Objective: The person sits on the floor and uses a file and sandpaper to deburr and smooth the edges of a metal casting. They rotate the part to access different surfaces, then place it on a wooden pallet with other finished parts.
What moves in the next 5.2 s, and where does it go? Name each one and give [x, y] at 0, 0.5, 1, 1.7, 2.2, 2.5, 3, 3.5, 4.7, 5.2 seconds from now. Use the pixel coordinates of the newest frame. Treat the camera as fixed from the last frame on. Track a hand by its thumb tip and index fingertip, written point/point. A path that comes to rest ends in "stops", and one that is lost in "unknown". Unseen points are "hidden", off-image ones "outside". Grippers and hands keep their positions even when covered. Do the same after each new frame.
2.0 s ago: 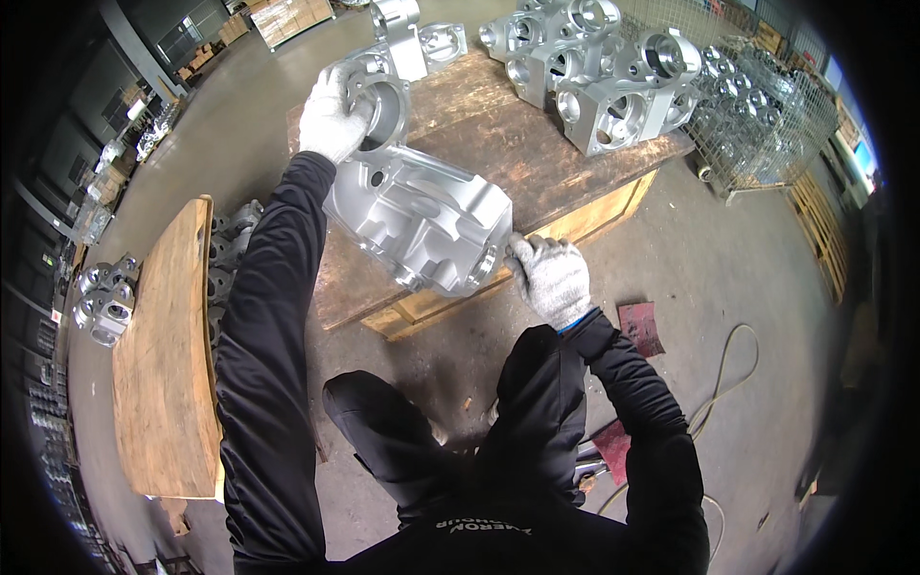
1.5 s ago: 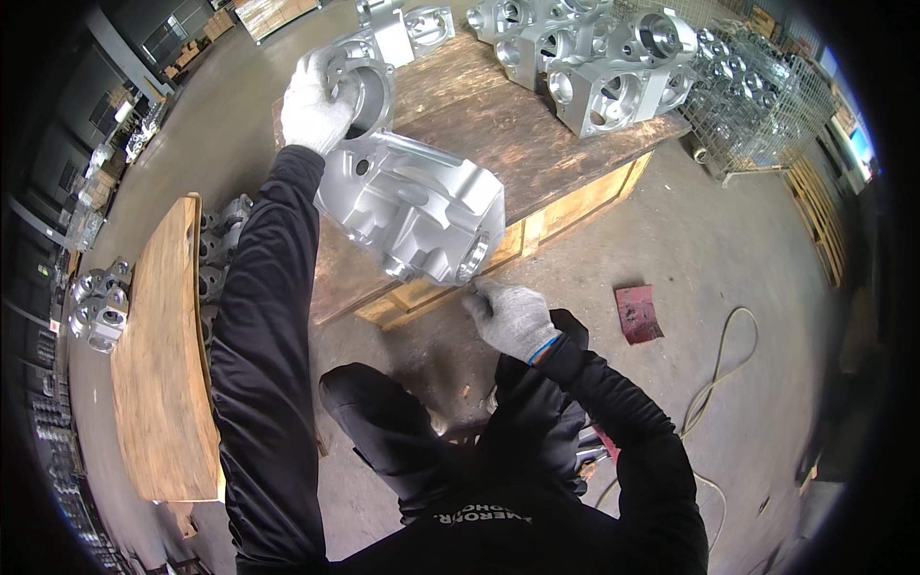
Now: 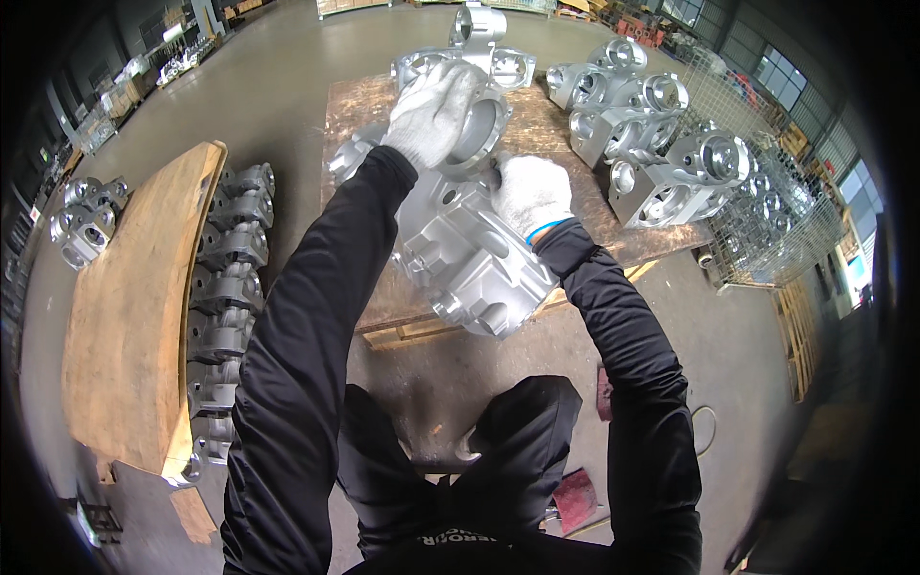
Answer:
large silver metal casting: [457, 223] [461, 220] [462, 223] [457, 223] [423, 246] [422, 248] [420, 248] [423, 237] [426, 242] [426, 249]
blue-handled deburring tool: [493, 175] [498, 165] [504, 154] [551, 264] [477, 221] [470, 225] [498, 316] [493, 326] hidden [479, 349]
left hand: [465, 84]/[474, 76] [461, 82]/[470, 74] [459, 83]/[467, 74] [466, 105]/[471, 83] [446, 108]/[451, 99] [439, 107]/[450, 98] [445, 107]/[447, 91] [500, 270]/[503, 243] [505, 276]/[464, 284] [492, 276]/[462, 284]
right hand: [486, 173]/[500, 171] [473, 130]/[487, 130] [498, 158]/[500, 156] [547, 250]/[543, 242] [467, 226]/[471, 212] [463, 229]/[466, 211] [500, 321]/[494, 296] [503, 334]/[493, 318] [474, 352]/[470, 342] [466, 348]/[472, 342]

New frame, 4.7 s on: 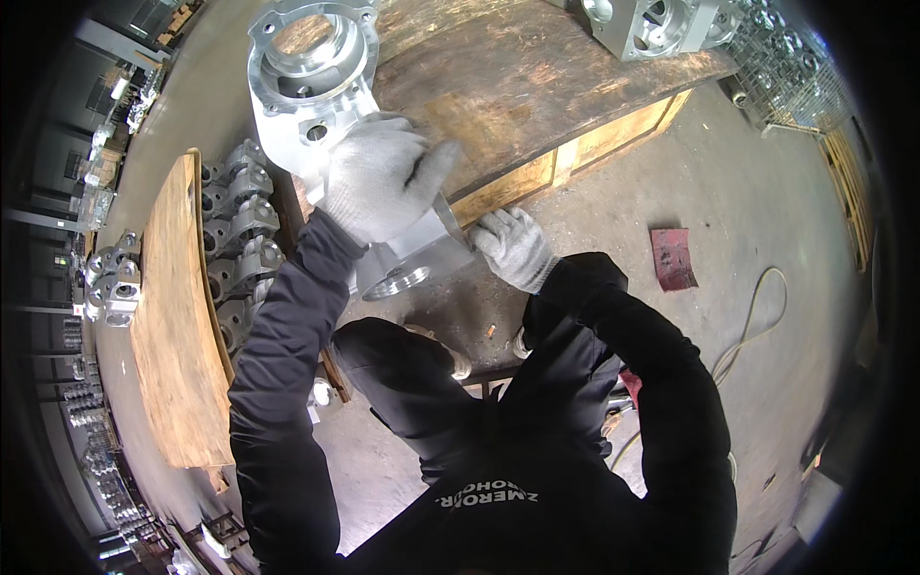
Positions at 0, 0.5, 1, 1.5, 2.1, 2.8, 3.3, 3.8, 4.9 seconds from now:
large silver metal casting: [345, 151] [348, 158] [362, 159] [363, 158] [356, 163] [357, 173] [378, 133] [431, 101] [431, 105]
blue-handled deburring tool: hidden [493, 239] hidden hidden hidden hidden [522, 261] [537, 193] [517, 219]
left hand: [453, 152]/[414, 177] [440, 157]/[414, 179] [442, 213]/[434, 219] [444, 216]/[437, 221] [436, 206]/[426, 222] [461, 188]/[425, 210] [476, 103]/[441, 140] [525, 47]/[480, 80] [531, 40]/[488, 77]
right hand: [481, 246]/[472, 236] [478, 242]/[484, 234] [440, 238]/[441, 227] [436, 236]/[441, 220] [439, 256]/[450, 245] [455, 313]/[465, 307] [512, 230]/[510, 244] [529, 191]/[538, 184] [508, 223]/[519, 211]

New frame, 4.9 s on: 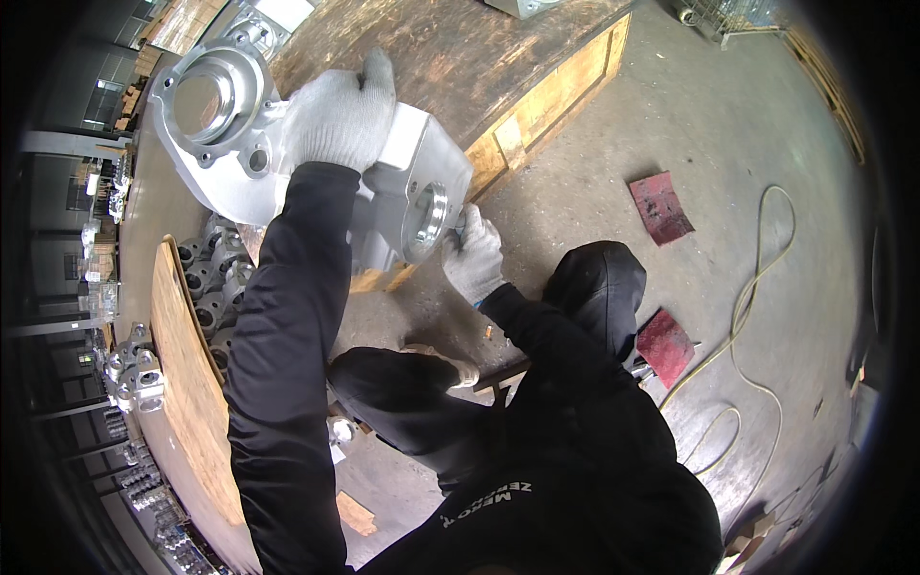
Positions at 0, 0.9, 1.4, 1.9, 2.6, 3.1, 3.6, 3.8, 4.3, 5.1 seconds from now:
large silver metal casting: [309, 161] [313, 156] [312, 153] [318, 149] [318, 150] [314, 146] [312, 150] [301, 157] [304, 186] [324, 186]
blue-handled deburring tool: [460, 227] [470, 198] [466, 219] [476, 219] [473, 208] [484, 205] [653, 211] [634, 306] [602, 335] [602, 335]
left hand: [379, 51]/[364, 103] [374, 58]/[359, 107] [378, 52]/[366, 102] [387, 54]/[370, 98] [390, 59]/[370, 104] [387, 76]/[370, 118] [426, 172]/[385, 110] [414, 177]/[390, 113] [378, 182]/[385, 118] [387, 181]/[394, 121]
right hand: [453, 233]/[458, 219] [465, 192]/[471, 179] [455, 224]/[460, 206] [471, 243]/[479, 227] [469, 228]/[473, 215] [480, 233]/[491, 221] [651, 230]/[658, 211] [635, 317]/[641, 309] [636, 344]/[669, 355] [660, 347]/[680, 367]

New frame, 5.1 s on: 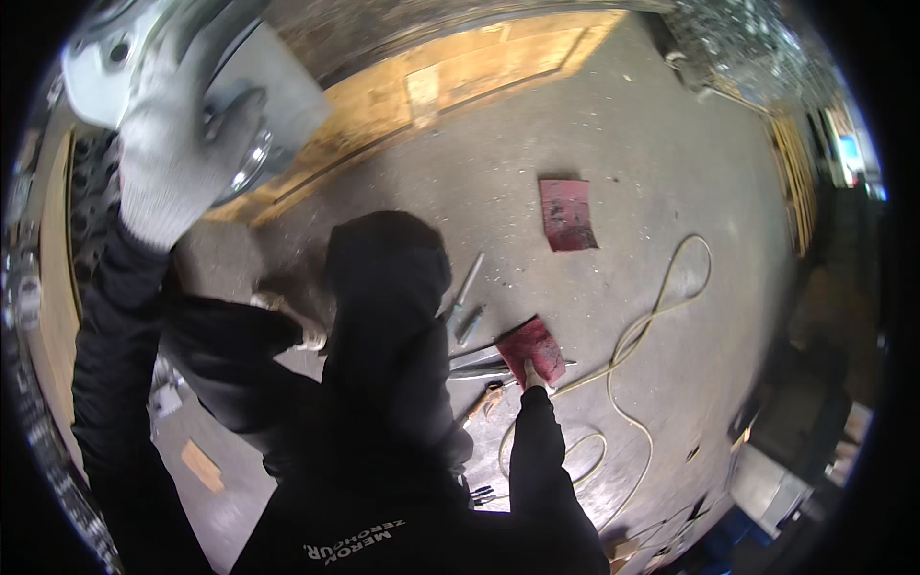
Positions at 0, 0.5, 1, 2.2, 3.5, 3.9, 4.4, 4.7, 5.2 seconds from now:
large silver metal casting: [194, 86] [230, 92] [217, 87] hidden [183, 55] [181, 38] [201, 46] stops
red sandpaper sheet: [530, 351] [528, 353] [527, 352] [556, 335] [105, 437] [61, 283] hidden hidden [61, 311]
left hand: [234, 80]/[255, 2] [246, 100]/[259, 0] [255, 89]/outside unknown
right hand: [531, 355]/[549, 380] [533, 351]/[540, 367] [530, 351]/[529, 360] [554, 338]/[573, 346] [307, 281]/[310, 244] [375, 178]/[313, 149] [290, 215]/[255, 175] [257, 201]/[263, 179] [312, 213]/[285, 170]

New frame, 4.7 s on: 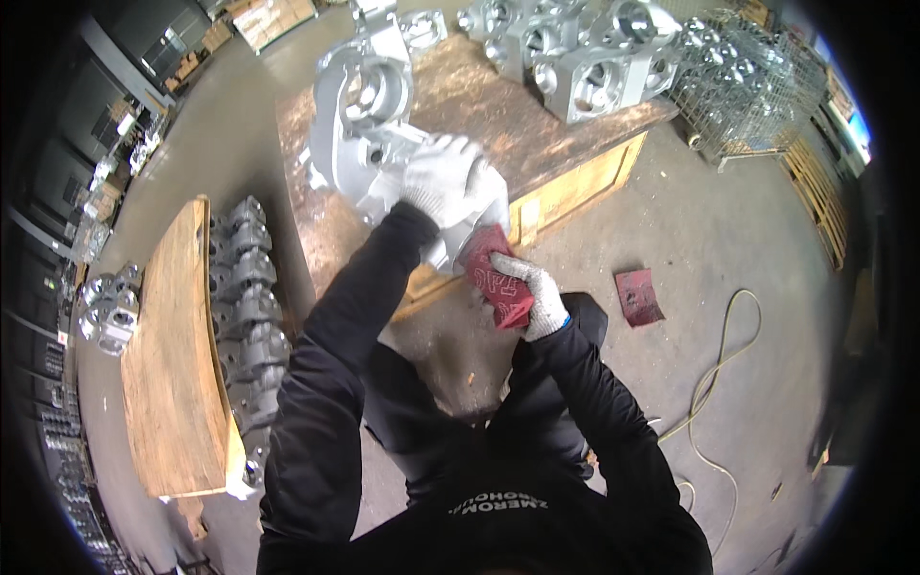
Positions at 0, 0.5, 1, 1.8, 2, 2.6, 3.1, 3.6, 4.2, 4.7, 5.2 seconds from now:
large silver metal casting: [400, 161] [403, 165] [410, 176] [405, 183] [404, 182] [410, 183] [410, 184] [406, 175] [397, 188] [366, 187] [378, 192]
red sandpaper sheet: [496, 276] [482, 264] [449, 126] [389, 138] [395, 104] [403, 128] [385, 128] [472, 157] [508, 231] [332, 292] [340, 295]
left hand: [478, 170]/[476, 159] [482, 169]/[478, 160] [364, 46]/[361, 32] [351, 64]/[350, 55] [348, 66]/[351, 59] [344, 66]/[348, 60] [354, 63]/[355, 59] [369, 61]/[367, 59] [374, 58]/[372, 54] [337, 96]/[345, 71] [291, 219]/[291, 211]
right hand: [482, 270]/[473, 261] [493, 288]/[478, 260] [483, 167]/[457, 123] [383, 133]/[380, 126] [383, 91]/[373, 103] [394, 116]/[389, 118] [385, 130]/[384, 124] [492, 153]/[471, 153] [501, 244]/[492, 232] [348, 305]/[340, 288] [344, 297]/[338, 280]

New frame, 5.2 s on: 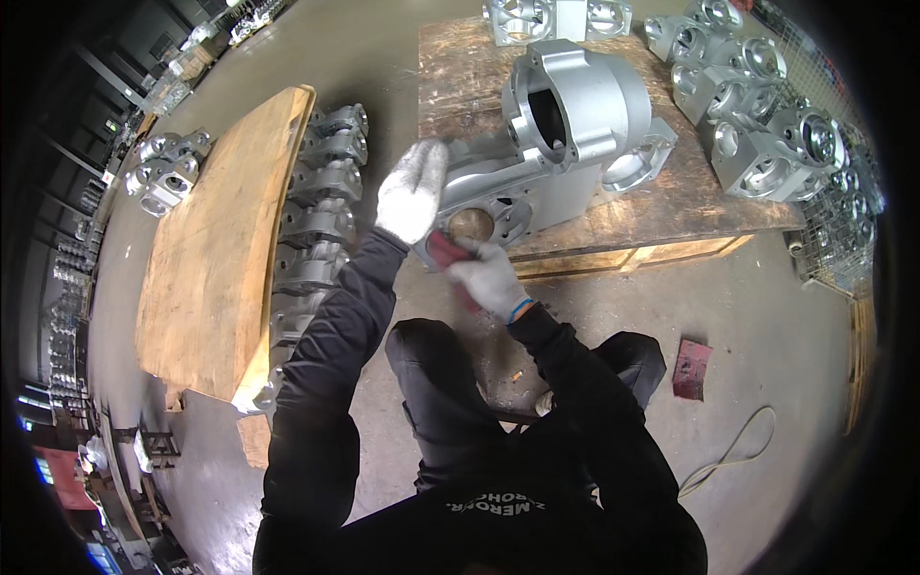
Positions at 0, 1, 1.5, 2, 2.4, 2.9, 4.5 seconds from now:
red sandpaper sheet: [453, 263] [479, 259] [505, 253] [471, 218] [496, 211] [499, 212] [629, 230]
left hand: [435, 160]/[433, 149] [410, 159]/[392, 139] [506, 252]/[505, 241] [481, 207]/[466, 187] [486, 231]/[489, 221] [494, 219]/[488, 200] [627, 163]/[585, 154]
right hand: [458, 268]/[456, 245] [470, 268]/[469, 239] [639, 189]/[656, 169] [647, 89]/[641, 90] [642, 102]/[644, 96] [628, 105]/[642, 102] [628, 219]/[621, 195]

